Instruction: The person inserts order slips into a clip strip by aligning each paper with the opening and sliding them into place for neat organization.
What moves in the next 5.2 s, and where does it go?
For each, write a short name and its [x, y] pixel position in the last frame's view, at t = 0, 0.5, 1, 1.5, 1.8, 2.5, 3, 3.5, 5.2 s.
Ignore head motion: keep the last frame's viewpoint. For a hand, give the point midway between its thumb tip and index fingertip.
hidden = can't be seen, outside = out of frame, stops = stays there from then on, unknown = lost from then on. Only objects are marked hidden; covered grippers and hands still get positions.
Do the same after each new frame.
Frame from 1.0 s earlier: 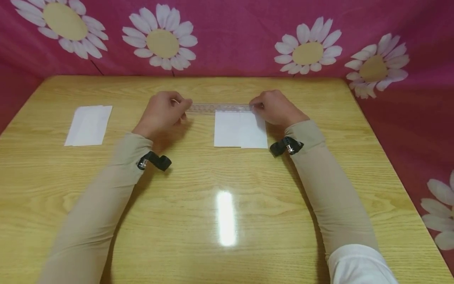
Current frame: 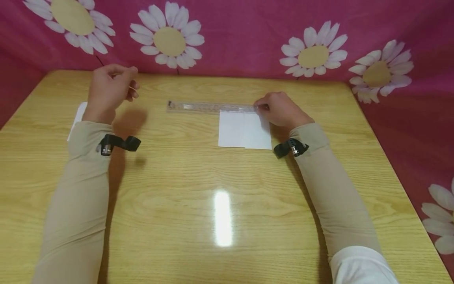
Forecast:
white paper slip: [96, 121] [96, 121] [96, 121] [96, 121] [96, 121] [88, 117] [84, 113] [82, 111] hidden
left hand: [145, 75] [117, 79] [103, 91] [94, 110] [101, 119] [92, 115] [87, 110] [84, 110] unknown

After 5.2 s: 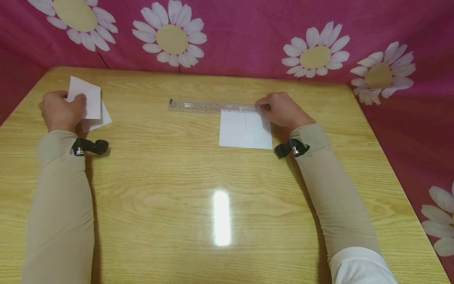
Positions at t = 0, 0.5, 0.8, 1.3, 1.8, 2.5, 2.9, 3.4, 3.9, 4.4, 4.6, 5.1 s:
white paper slip: hidden hidden [98, 95] [130, 92] [156, 105] [150, 110] [150, 111] [151, 111] [151, 112] [151, 113] [151, 114] [154, 116]

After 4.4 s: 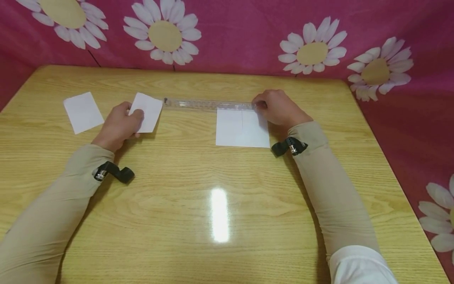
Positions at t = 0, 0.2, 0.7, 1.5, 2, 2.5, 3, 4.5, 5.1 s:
white paper slip: [145, 113] [145, 114] [148, 116] [154, 116] [159, 116] [165, 117] [168, 117] [176, 117] [180, 118]
left hand: [148, 113] [149, 113] [151, 112] [161, 117] [165, 118] [170, 119] [174, 120] [183, 119] [187, 120]

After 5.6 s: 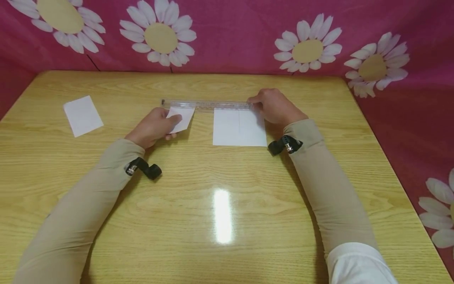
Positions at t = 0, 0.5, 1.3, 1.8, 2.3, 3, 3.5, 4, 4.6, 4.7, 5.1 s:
white paper slip: [180, 118] [184, 118] [189, 118] [191, 119] [192, 119] [195, 120] [198, 120] stops
left hand: [188, 120] [191, 120] [196, 120] [198, 122] [199, 122] [200, 122] [203, 122] [203, 119] [204, 125] stops

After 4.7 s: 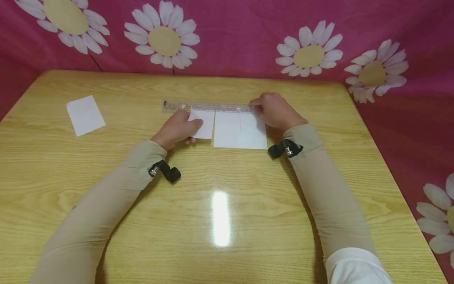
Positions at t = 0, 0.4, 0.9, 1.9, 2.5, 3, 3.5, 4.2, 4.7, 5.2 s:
left hand: [206, 127] [207, 128] [206, 127] [202, 131] [203, 130] [202, 129] [198, 131] [194, 127] [183, 113] [165, 105]

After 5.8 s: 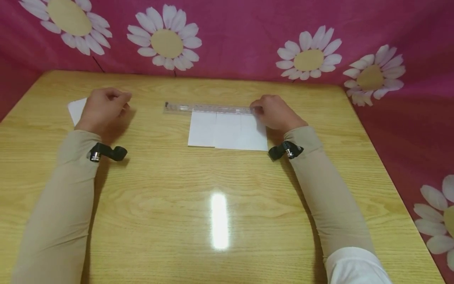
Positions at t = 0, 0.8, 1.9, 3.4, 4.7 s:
left hand: [139, 100] [108, 96] [101, 116] [89, 118] [91, 117]

